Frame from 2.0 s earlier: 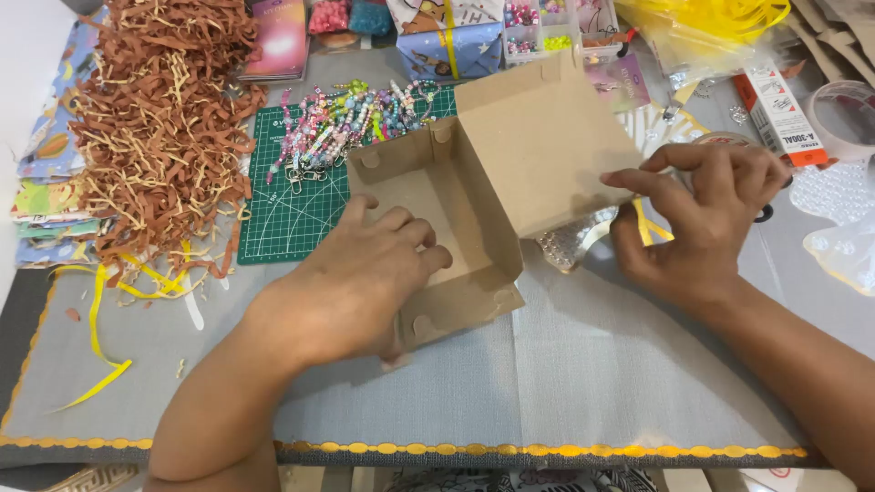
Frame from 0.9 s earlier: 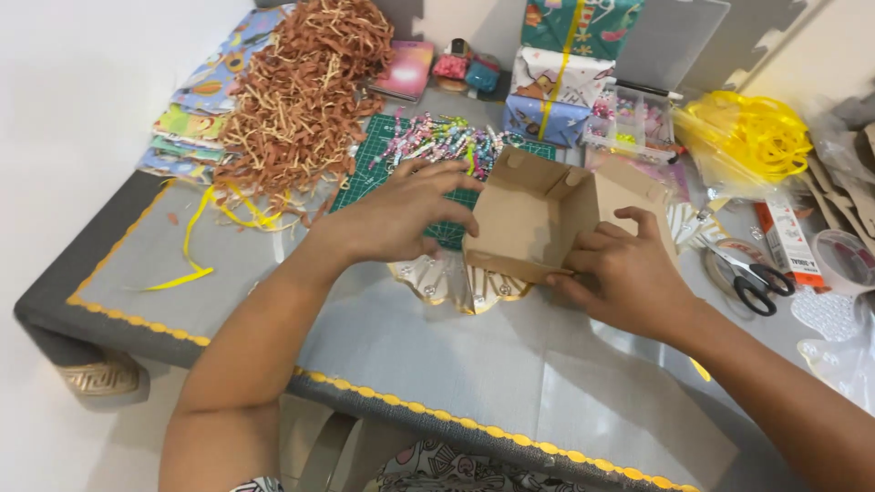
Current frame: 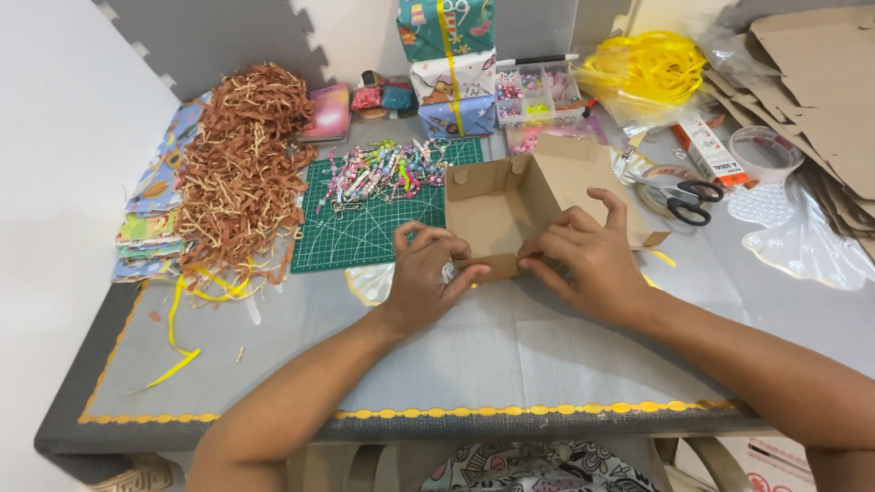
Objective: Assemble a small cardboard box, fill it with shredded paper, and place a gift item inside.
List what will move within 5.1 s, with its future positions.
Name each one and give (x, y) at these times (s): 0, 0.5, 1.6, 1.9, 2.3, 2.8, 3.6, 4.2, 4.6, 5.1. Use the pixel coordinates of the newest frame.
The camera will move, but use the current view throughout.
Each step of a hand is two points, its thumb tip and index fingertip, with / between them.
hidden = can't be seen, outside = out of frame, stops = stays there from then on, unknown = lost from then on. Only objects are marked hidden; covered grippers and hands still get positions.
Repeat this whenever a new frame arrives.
small brown cardboard box: (530, 212) (527, 196) (532, 188) (533, 186) (530, 186) (526, 182) (527, 184) (519, 188) (510, 178) (506, 186)
left hand: (485, 264)/(469, 258) (474, 255)/(473, 256) (473, 246)/(476, 239) (482, 245)/(477, 222) (480, 244)/(484, 232) (491, 250)/(488, 247) (504, 250)/(502, 253) (484, 274)/(484, 261) (431, 216)/(430, 218) (473, 241)/(472, 242)
right hand: (522, 258)/(532, 255) (525, 250)/(520, 240) (529, 232)/(524, 227) (519, 244)/(521, 230) (522, 235)/(525, 231) (543, 220)/(531, 229) (515, 255)/(516, 256) (525, 234)/(528, 239) (528, 228)/(528, 239) (524, 239)/(522, 247)

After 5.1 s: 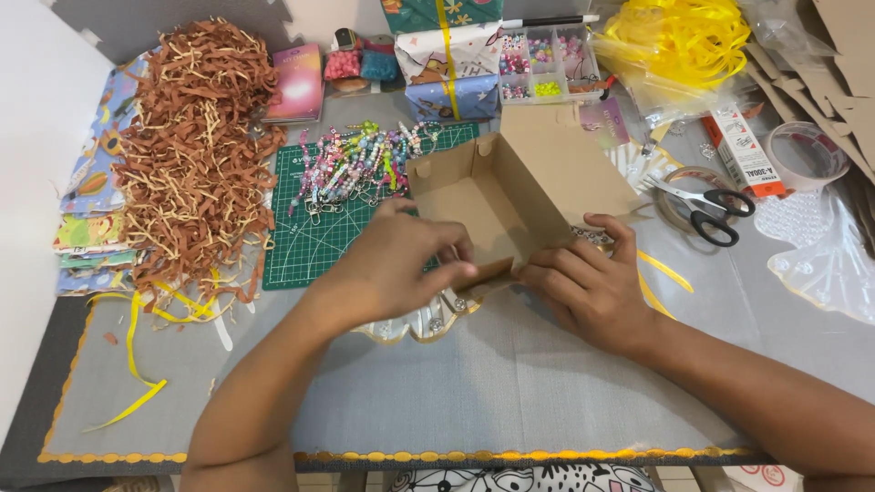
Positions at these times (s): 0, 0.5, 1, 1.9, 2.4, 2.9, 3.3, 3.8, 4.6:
left hand: (468, 271)/(467, 268) (458, 277)/(459, 266) (478, 281)/(494, 273) (483, 304)/(505, 304) (520, 254)/(525, 240) (514, 248)/(520, 254) (526, 257)/(530, 239) (514, 259)/(518, 260) (522, 253)/(525, 256)
right hand: (528, 272)/(524, 278) (547, 280)/(540, 242) (544, 261)/(547, 271) (527, 264)/(541, 257) (533, 259)/(533, 257) (542, 269)/(543, 283) (530, 285)/(525, 284) (540, 288)/(526, 290) (544, 286)/(542, 285)

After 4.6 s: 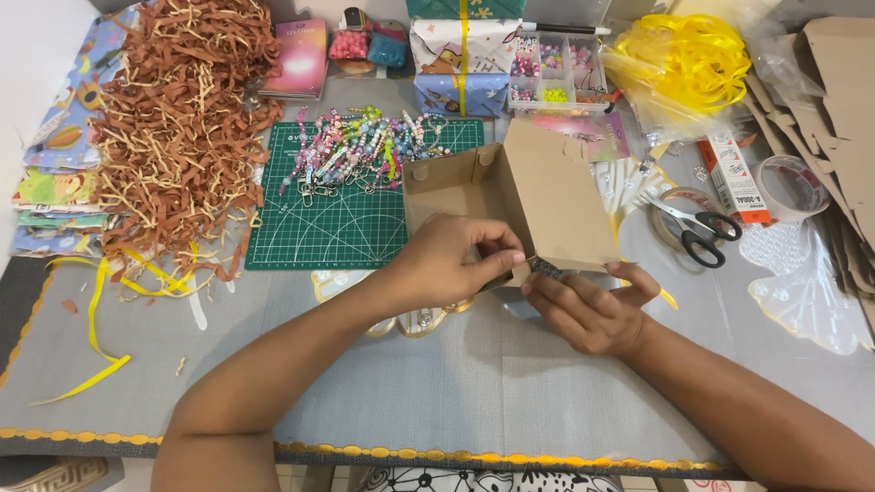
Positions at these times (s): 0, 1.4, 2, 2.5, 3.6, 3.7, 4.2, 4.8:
small brown cardboard box: (500, 205) (533, 203) (534, 203) (531, 204) (537, 207) stops
left hand: (519, 256)/(521, 260) (474, 277)/(473, 281) (486, 287)/(484, 282) (494, 286)/(491, 286) (494, 286)/(492, 291) (493, 287)/(492, 289) (490, 287)/(489, 290) (495, 292)/(493, 287)
right hand: (539, 292)/(535, 291) (527, 276)/(523, 276) (516, 291)/(518, 283) (523, 288)/(531, 304) (527, 288)/(533, 308) (526, 286)/(532, 306) (532, 302)/(520, 299) (525, 276)/(516, 279)

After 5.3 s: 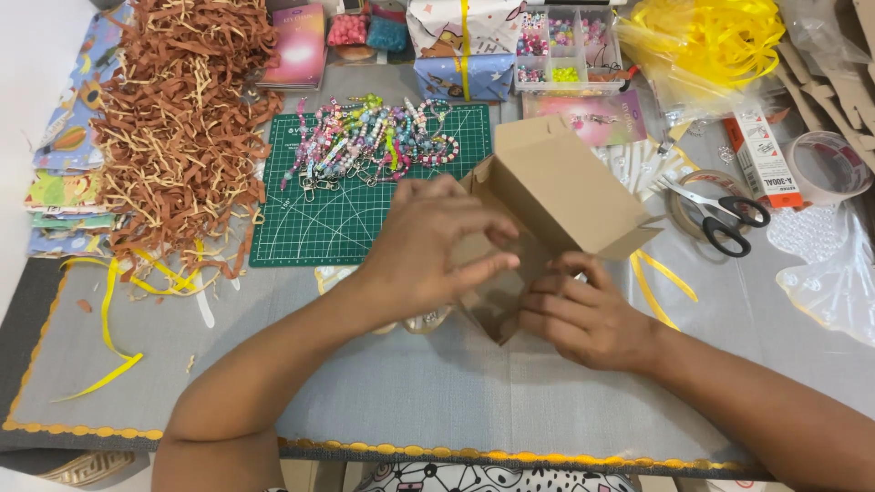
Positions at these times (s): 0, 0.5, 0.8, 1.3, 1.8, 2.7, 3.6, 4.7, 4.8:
small brown cardboard box: (530, 225) (482, 216) (485, 230) (487, 220) (502, 221) (496, 203) (485, 237) (505, 258) (504, 261)
left hand: (513, 259)/(512, 244) (379, 108)/(380, 113) (409, 112)/(448, 137) (422, 122)/(446, 147) (435, 138)/(467, 169) (443, 158)/(458, 174) (413, 125)/(435, 142) (432, 163)/(445, 170) (430, 169)/(444, 174)
right hand: (547, 336)/(519, 321) (545, 291)/(546, 295) (548, 306)/(550, 318) (561, 302)/(558, 312) (592, 159)/(545, 179) (533, 172)/(526, 173) (534, 175)/(532, 196) (585, 148)/(568, 174) (585, 141)/(568, 167)

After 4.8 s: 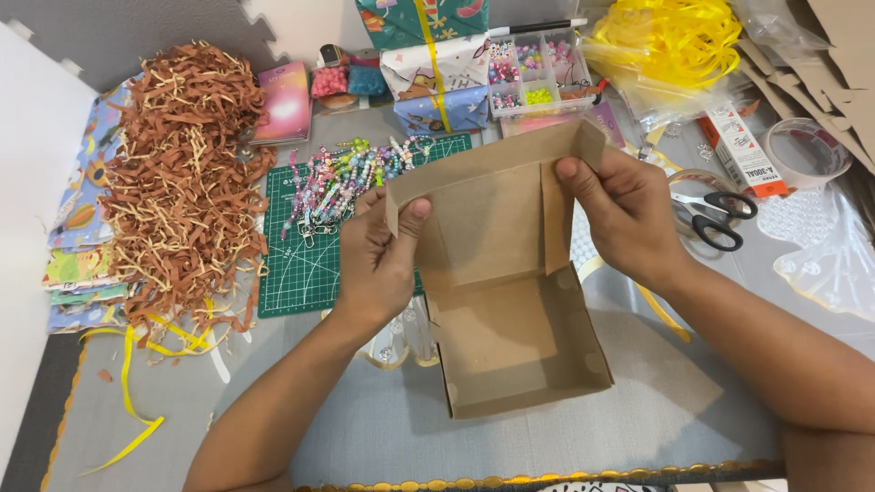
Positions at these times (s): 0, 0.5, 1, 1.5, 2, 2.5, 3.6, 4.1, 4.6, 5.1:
small brown cardboard box: (503, 283) (500, 279) (498, 255) (486, 209) (485, 216) (489, 237) (509, 282) (506, 283) (490, 291) (497, 294)
left hand: (421, 205)/(434, 207) (429, 202)/(434, 217) (438, 206)/(439, 234) (420, 194)/(414, 228) (428, 200)/(414, 232) (433, 195)/(437, 206) (434, 214)/(446, 172) (407, 182)/(429, 166) (402, 193)/(408, 202) (420, 212)/(442, 196)
right hand: (564, 159)/(552, 186) (559, 162)/(556, 188) (558, 149)/(560, 150) (536, 188)/(529, 178) (521, 189)/(511, 180) (520, 191)/(513, 187) (575, 158)/(567, 165) (561, 163)/(555, 169) (595, 194)/(565, 163) (604, 203)/(588, 205)

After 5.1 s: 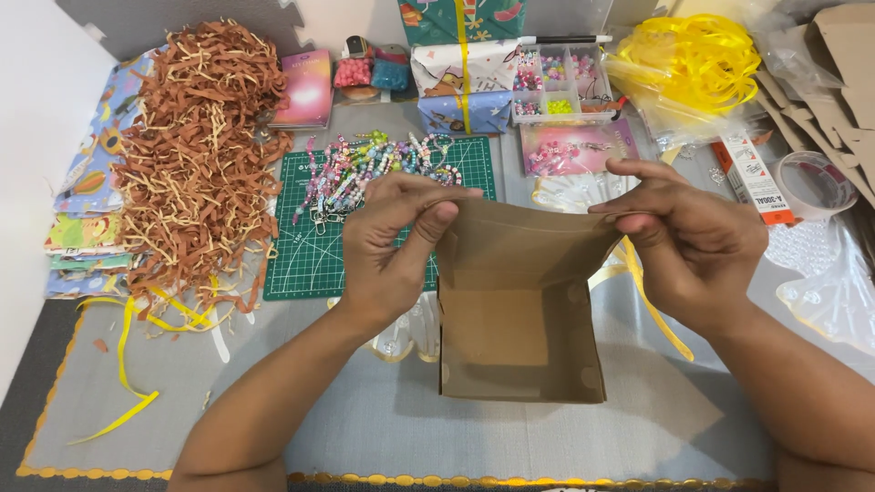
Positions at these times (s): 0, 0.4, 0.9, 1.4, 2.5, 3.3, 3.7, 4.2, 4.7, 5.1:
small brown cardboard box: (517, 294) (518, 293) (520, 293) (520, 295) (523, 284) (518, 275) (516, 280) (515, 281) (514, 291) (518, 292)
left hand: (450, 207)/(471, 193) (454, 210)/(469, 186) (459, 213)/(468, 193) (455, 205)/(461, 191) (446, 208)/(472, 175) (434, 210)/(438, 146) (450, 193)/(427, 155) (400, 226)/(445, 204) (465, 211)/(458, 200) (501, 197)/(492, 195)
right hand: (631, 214)/(612, 214) (623, 206)/(608, 200) (623, 212)/(590, 199) (625, 227)/(586, 217) (641, 175)/(581, 177) (611, 186)/(625, 140) (597, 182)/(629, 150) (639, 186)/(591, 177) (571, 201)/(588, 198) (553, 199)/(560, 201)

